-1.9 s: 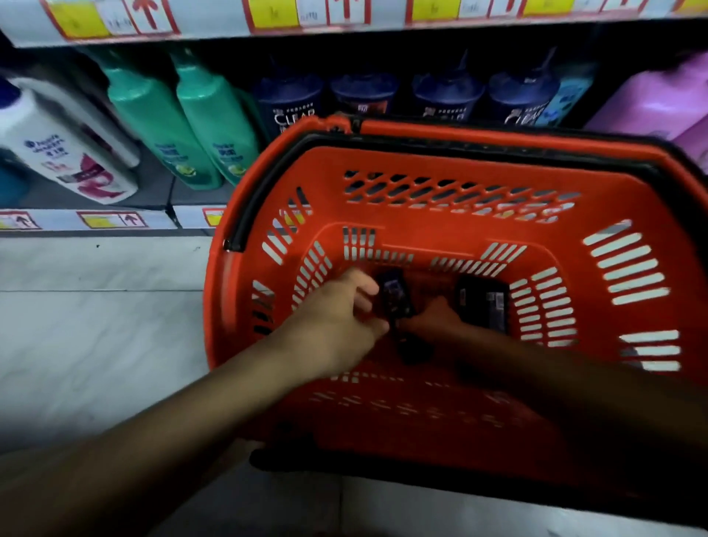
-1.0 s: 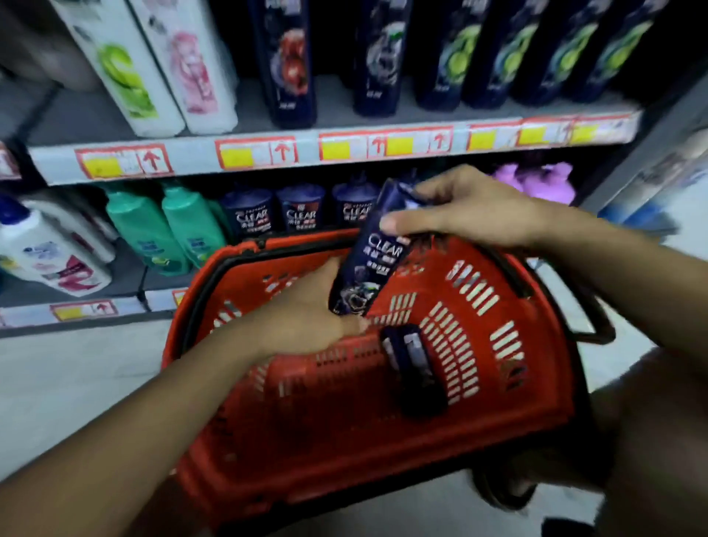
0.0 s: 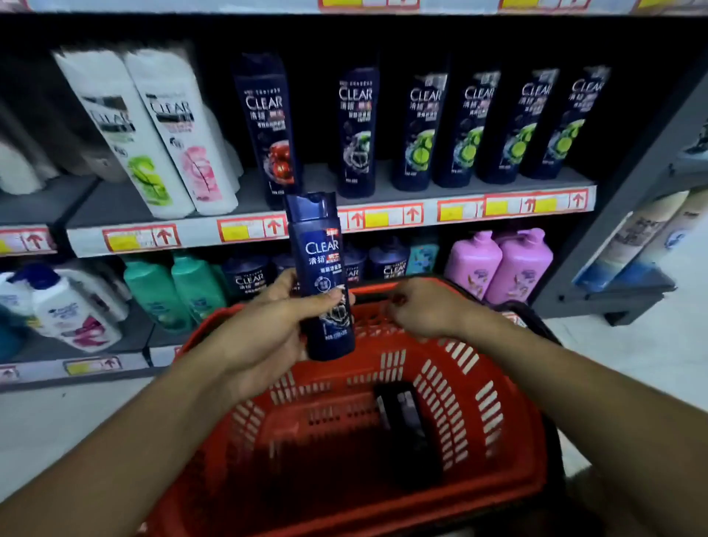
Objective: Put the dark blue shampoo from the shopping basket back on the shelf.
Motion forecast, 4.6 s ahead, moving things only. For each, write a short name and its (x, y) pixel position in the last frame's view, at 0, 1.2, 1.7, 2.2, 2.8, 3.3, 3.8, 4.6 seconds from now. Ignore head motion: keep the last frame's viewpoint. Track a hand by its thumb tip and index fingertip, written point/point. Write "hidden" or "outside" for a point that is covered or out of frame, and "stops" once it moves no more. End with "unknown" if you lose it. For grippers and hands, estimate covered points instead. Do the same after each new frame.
dark blue CLEAR shampoo bottle with silver graphic: (321, 277) (284, 308) (321, 230) (330, 266) (336, 247) (342, 18) outside outside
dark blue CLEAR shampoo bottle with lime graphic: (392, 430) (345, 334) (356, 227) (374, 242) (385, 218) hidden outside outside
left hand: (341, 306)/(336, 280) (286, 325)/(292, 302) (315, 239)/(325, 215) (334, 293)/(347, 240) (359, 258)/(353, 204) outside outside outside
right hand: (385, 317)/(399, 335) (344, 348)/(340, 358) (367, 238)/(342, 226) (376, 258)/(366, 232) (380, 225)/(378, 197) outside outside outside

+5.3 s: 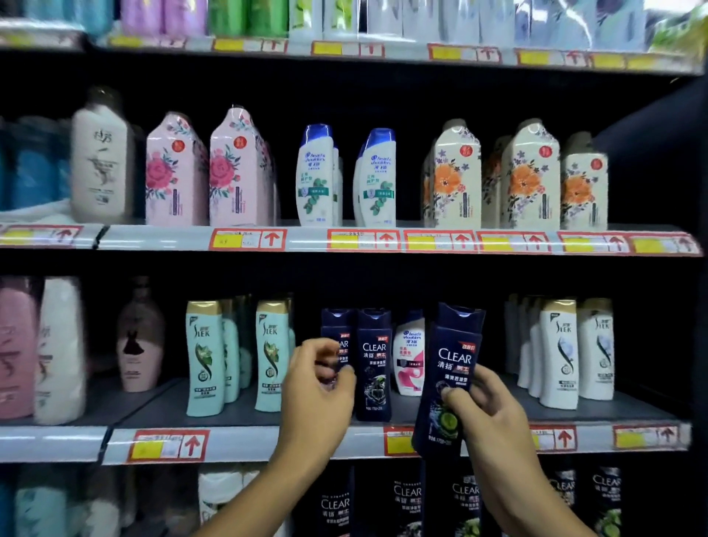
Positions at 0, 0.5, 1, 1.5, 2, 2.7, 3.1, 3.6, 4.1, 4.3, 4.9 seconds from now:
dark blue CLEAR shampoo bottle with lime graphic: (448, 382) (436, 391) (499, 500) outside outside outside outside outside outside outside outside
left hand: (350, 366)/(344, 347) (435, 435)/(420, 366) outside/(470, 462) outside outside outside outside outside outside outside outside
right hand: (443, 387)/(446, 361) (438, 413)/(424, 369) outside/(492, 476) outside outside outside outside outside outside outside outside

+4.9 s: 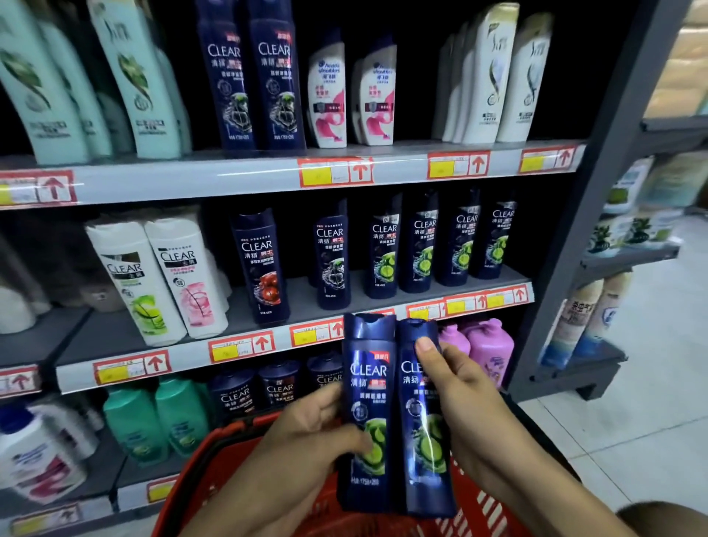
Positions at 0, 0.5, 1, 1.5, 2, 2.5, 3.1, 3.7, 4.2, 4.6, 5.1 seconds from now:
dark blue CLEAR shampoo bottle with lime graphic: (370, 412) (350, 379) (277, 127) outside hidden outside (284, 12) (333, 81) (339, 76) stops
dark blue CLEAR shampoo bottle with lime graphic: (425, 417) (410, 378) (457, 186) hidden hidden (472, 15) (420, 38) (397, 77) (398, 79) (395, 74) (395, 74)
left hand: (372, 457)/(383, 393) (370, 418)/(356, 355) (285, 164)/(264, 64) outside unknown
right hand: (413, 328)/(405, 329) (403, 314)/(391, 317) (473, 27)/(400, 115) outside unknown

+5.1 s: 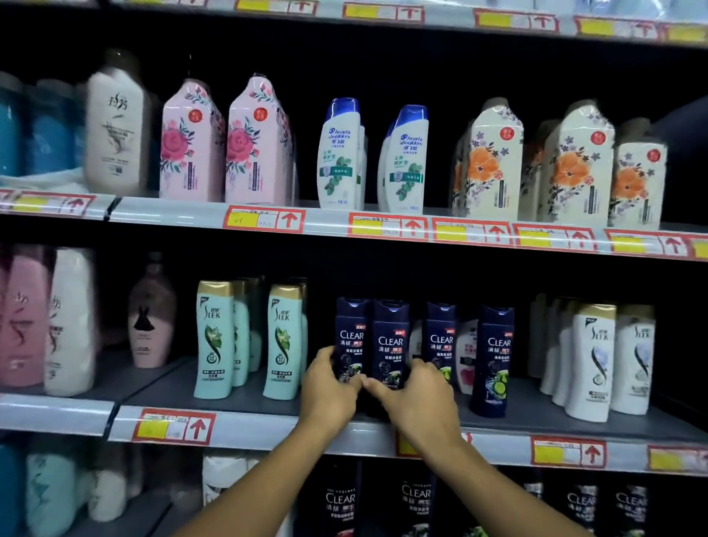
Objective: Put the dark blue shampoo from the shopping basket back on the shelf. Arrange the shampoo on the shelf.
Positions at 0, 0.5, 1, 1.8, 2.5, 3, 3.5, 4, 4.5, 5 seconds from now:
dark blue CLEAR shampoo bottle with silver graphic: (351, 349) (335, 350) (347, 350) (345, 340) stops
dark blue CLEAR shampoo bottle with silver graphic: (389, 354) (412, 358) (399, 356) (392, 352) stops
left hand: (363, 377)/(345, 349) (340, 375)/(327, 351) (355, 375)/(336, 352) (339, 402)/(307, 372) (397, 455)/(394, 443) (413, 258)/(407, 266) outside outside outside outside
right hand: (360, 375)/(399, 378) (386, 377)/(424, 381) (374, 374)/(412, 382) (520, 437)/(537, 436) (505, 496)/(508, 508) (490, 289)/(492, 307) outside unknown

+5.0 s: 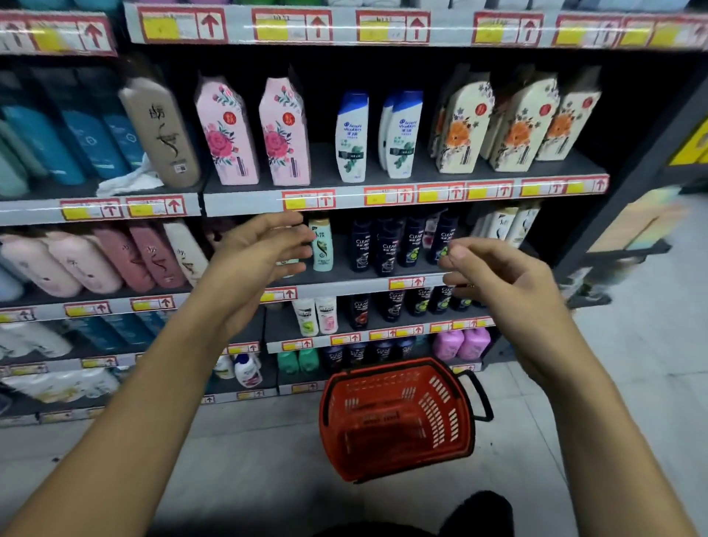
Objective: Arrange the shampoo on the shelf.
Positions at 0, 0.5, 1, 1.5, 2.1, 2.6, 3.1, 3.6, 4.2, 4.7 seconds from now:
dark blue CLEAR shampoo bottle with silver graphic: (386, 248) (386, 248) (386, 248) (386, 248) (376, 257) (363, 255) (362, 254) (362, 251) stops
left hand: (306, 230)/(306, 220) (407, 255)/(400, 243) (421, 257)/(415, 244) (381, 246)/(380, 234) (366, 251)/(362, 241) (364, 249)/(356, 234) (362, 249)/(349, 228) (362, 239)/(357, 222) (370, 248)/(360, 236) (393, 309)/(385, 301)
right hand: (458, 252)/(448, 250) (520, 266)/(512, 260) (486, 280)/(483, 272) (412, 246)/(414, 223) (375, 249)/(379, 228) (365, 242)/(373, 221) (447, 232)/(459, 224) (437, 238)/(441, 221) (449, 227)/(464, 225) (450, 303)/(448, 307)

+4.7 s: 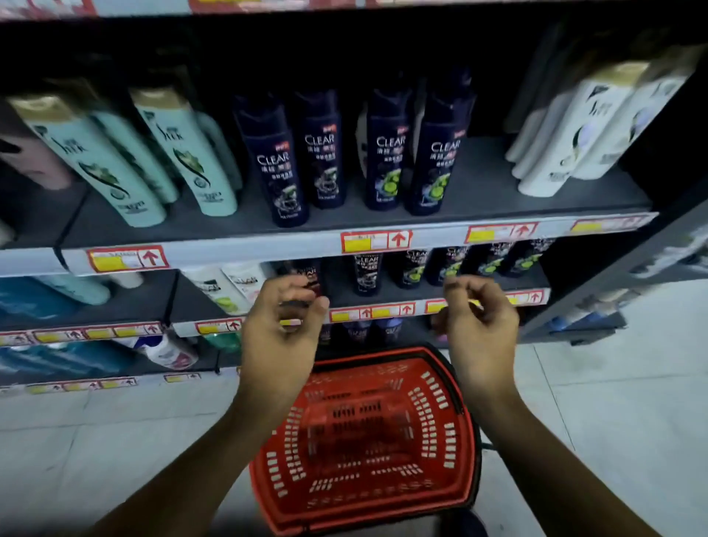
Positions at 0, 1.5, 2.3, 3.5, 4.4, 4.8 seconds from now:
dark blue CLEAR shampoo bottle with red graphic: (305, 275) (312, 272) (317, 262) (327, 279) stops
left hand: (324, 306)/(310, 290) (328, 296)/(311, 284) (320, 292)/(300, 275) (349, 311)/(343, 309) unknown
right hand: (451, 296)/(445, 303) (365, 296)/(379, 283) (345, 302)/(350, 304) (415, 311)/(413, 320) unknown

